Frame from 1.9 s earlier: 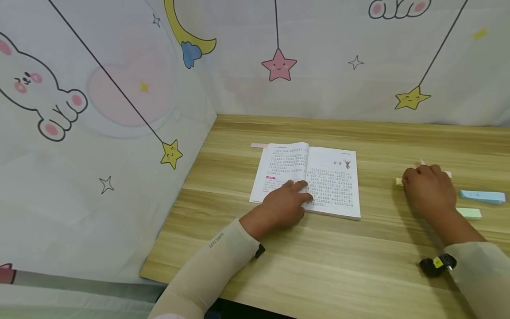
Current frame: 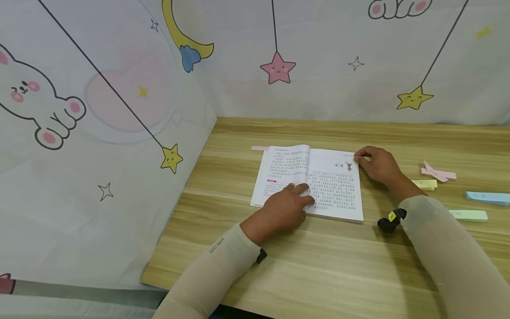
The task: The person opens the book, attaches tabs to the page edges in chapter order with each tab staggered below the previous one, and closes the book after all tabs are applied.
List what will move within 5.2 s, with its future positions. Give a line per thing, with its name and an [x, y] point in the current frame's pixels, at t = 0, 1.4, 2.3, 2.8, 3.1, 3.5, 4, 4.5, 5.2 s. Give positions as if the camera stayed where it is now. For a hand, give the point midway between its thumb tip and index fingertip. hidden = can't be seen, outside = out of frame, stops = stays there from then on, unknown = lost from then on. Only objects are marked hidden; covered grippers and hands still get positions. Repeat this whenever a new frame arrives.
yellow sticky tab: [361, 158] [368, 162] [375, 150] [275, 146] [271, 161] stops
left hand: [303, 206] [309, 209] [307, 191] [298, 179] [300, 198] [305, 200] [294, 171] [305, 202] [305, 196]
right hand: [349, 158] [365, 204] [353, 211] [345, 213] [347, 211] [343, 196] [347, 207] stops

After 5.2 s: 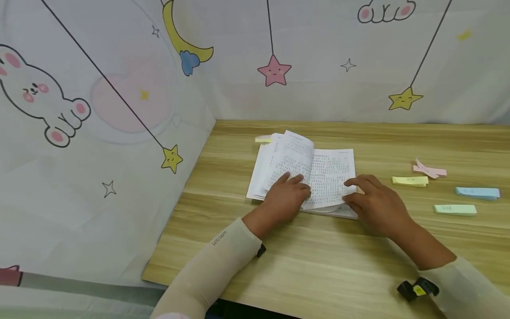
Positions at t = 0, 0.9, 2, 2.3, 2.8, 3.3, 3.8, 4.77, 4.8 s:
left hand: [301, 194] [302, 200] [303, 200] [304, 178] [307, 192] [310, 194] [306, 184] [309, 195] [310, 196]

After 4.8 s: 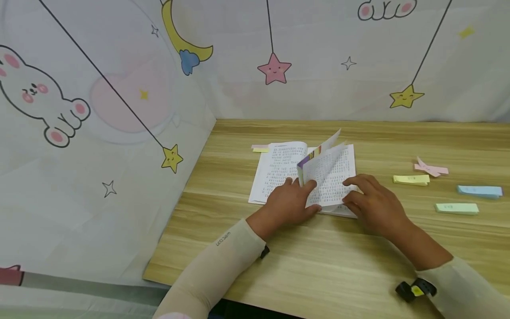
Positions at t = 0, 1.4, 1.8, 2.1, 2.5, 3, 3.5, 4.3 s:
left hand: [310, 195] [294, 168] [296, 193] [299, 196] stops
right hand: [340, 203] [335, 198] [334, 208] [335, 208] [390, 180] [457, 182] [455, 185] [456, 187]

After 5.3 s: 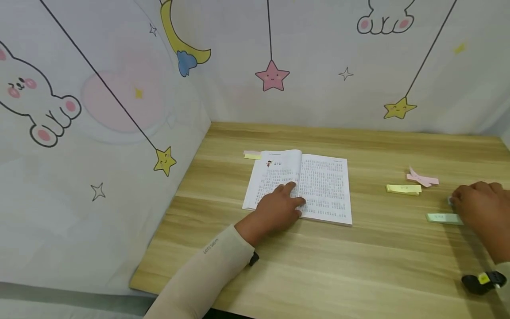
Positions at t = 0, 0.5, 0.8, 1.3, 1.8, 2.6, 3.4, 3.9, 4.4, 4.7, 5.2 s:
blue sticky tab: [451, 200] [450, 200] [447, 201] [394, 171] [351, 166] [351, 166] [350, 168] [347, 170] [356, 172] stops
right hand: [443, 197] [445, 198] [446, 202] [385, 170] [342, 167] [338, 168] [339, 168] [339, 171] [343, 168] [351, 187] [360, 215]

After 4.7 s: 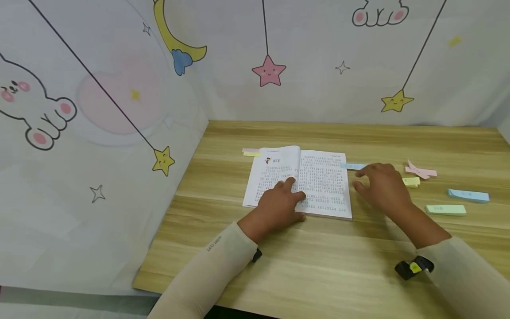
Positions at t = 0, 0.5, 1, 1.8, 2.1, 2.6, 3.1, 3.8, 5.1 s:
blue sticky tab: [355, 167] [355, 167] [338, 126] [253, 158] stops
left hand: [299, 206] [299, 204] [292, 175] [300, 205] [299, 191] [306, 198] [307, 195] [307, 190] [305, 189]
right hand: [350, 181] [359, 209] [338, 213] [339, 207] [337, 196] [338, 202] [338, 204] [339, 206] [335, 195]

